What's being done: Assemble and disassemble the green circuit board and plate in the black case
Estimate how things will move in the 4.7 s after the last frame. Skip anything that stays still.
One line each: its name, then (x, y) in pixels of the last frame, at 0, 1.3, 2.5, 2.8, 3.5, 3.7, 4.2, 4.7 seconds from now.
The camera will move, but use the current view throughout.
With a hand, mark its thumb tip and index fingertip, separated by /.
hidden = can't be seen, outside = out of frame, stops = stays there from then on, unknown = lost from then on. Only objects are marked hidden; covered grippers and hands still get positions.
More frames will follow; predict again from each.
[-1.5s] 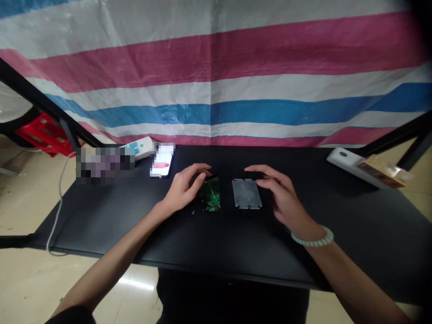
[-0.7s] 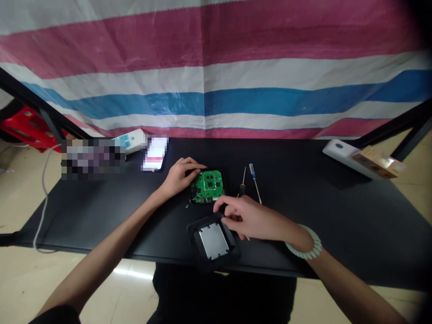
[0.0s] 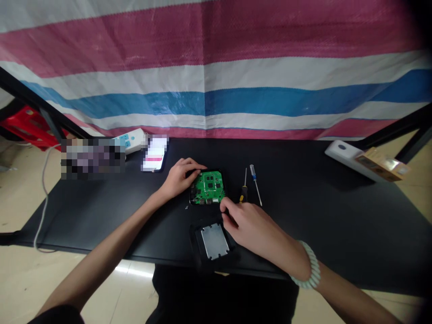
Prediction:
black case cover with silver plate: (214, 241) (217, 228) (217, 221) stops
black and yellow screwdriver: (244, 190) (244, 190) (244, 190) (244, 190) (249, 196) (283, 184) (242, 203) (242, 195)
left hand: (199, 170)/(207, 169) (201, 171)/(208, 166) (196, 167)/(201, 160) (197, 167)/(201, 161) (197, 165)/(201, 162) (197, 165)/(201, 162) (202, 171)/(206, 161) (203, 176)/(209, 168)
right hand: (226, 215)/(221, 213) (214, 246)/(212, 218) (251, 167)/(255, 154) (254, 176)/(244, 172) (248, 205)/(236, 198) (265, 183)/(263, 176) (237, 201)/(242, 186) (239, 197)/(244, 184)

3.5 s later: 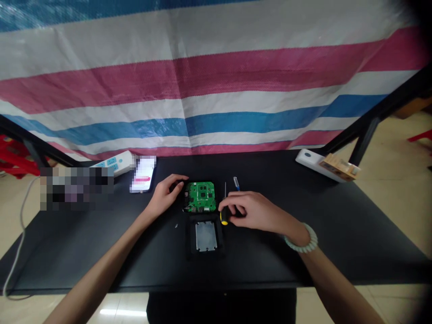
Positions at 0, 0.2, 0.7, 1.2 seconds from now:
black and yellow screwdriver: (225, 210) (242, 199) (221, 211) (224, 208)
left hand: (184, 182)/(188, 179) (184, 183)/(189, 179) (189, 188)/(192, 178) (191, 193)/(196, 184)
right hand: (233, 217)/(221, 211) (241, 196)/(239, 190) (220, 215)/(221, 200) (222, 211)/(224, 198)

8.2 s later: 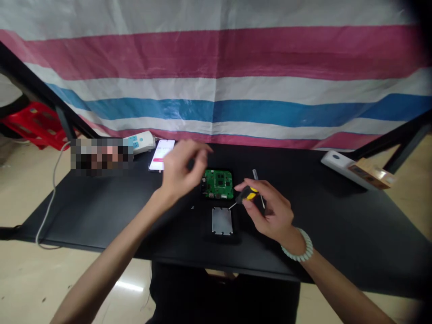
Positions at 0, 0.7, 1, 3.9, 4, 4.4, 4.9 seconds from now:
black and yellow screwdriver: (244, 196) (236, 188) (239, 191) (243, 196) stops
left hand: (211, 160)/(216, 157) (225, 206)/(232, 180) (226, 203)/(233, 179) unknown
right hand: (245, 202)/(248, 182) (239, 189)/(228, 177) (242, 196)/(233, 182) (243, 201)/(235, 186) (242, 201)/(235, 186) (242, 199)/(236, 185) (243, 198)/(241, 183)

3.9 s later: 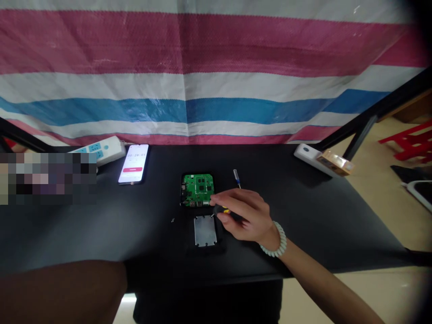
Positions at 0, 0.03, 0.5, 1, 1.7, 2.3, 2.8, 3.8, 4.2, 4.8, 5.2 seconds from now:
black and yellow screwdriver: (220, 210) (220, 209) (222, 209) (223, 209) (218, 210) (221, 206) (220, 207) (220, 205) (228, 204) (239, 190) (230, 202)
right hand: (220, 215)/(210, 200) (220, 215)/(210, 200) (220, 212)/(211, 199) (220, 211)/(216, 197) (225, 208)/(212, 196) (227, 208)/(212, 197) (223, 214)/(209, 195) (220, 210)/(211, 190) (221, 207)/(218, 183) (235, 184)/(233, 168) (218, 199)/(218, 188)

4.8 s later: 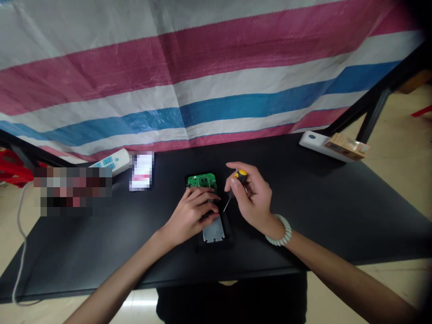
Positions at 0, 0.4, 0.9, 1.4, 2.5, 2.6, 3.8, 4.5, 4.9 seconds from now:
black and yellow screwdriver: (236, 185) (228, 197) (227, 198) (226, 198) (229, 201) (229, 201) (229, 203) (229, 206) (228, 209)
left hand: (217, 214)/(217, 212) (217, 214)/(219, 209) (216, 214)/(218, 213) (217, 213)/(218, 212) (175, 240)/(177, 241) (176, 239)/(178, 238) (177, 238)/(178, 238) (180, 232)/(176, 237) (181, 230)/(177, 234)
right hand: (231, 180)/(228, 165) (217, 195)/(215, 185) (217, 193)/(216, 183) (216, 194)/(214, 185) (216, 197)/(215, 190) (216, 197)/(215, 190) (216, 198)/(214, 190) (215, 200)/(214, 193) (215, 203)/(212, 195)

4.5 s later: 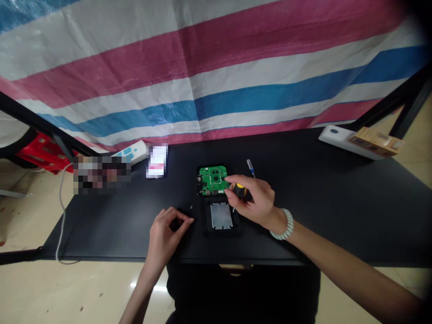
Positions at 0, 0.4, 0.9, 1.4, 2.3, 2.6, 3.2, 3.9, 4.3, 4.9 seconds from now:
left hand: (190, 217)/(187, 222) (191, 215)/(188, 219) (192, 217)/(187, 219) (189, 213)/(186, 216) (181, 227)/(182, 222) (185, 223)/(188, 221) (187, 224)/(189, 221) (188, 222)/(191, 223) (190, 221)/(193, 223) (186, 216)/(187, 217)

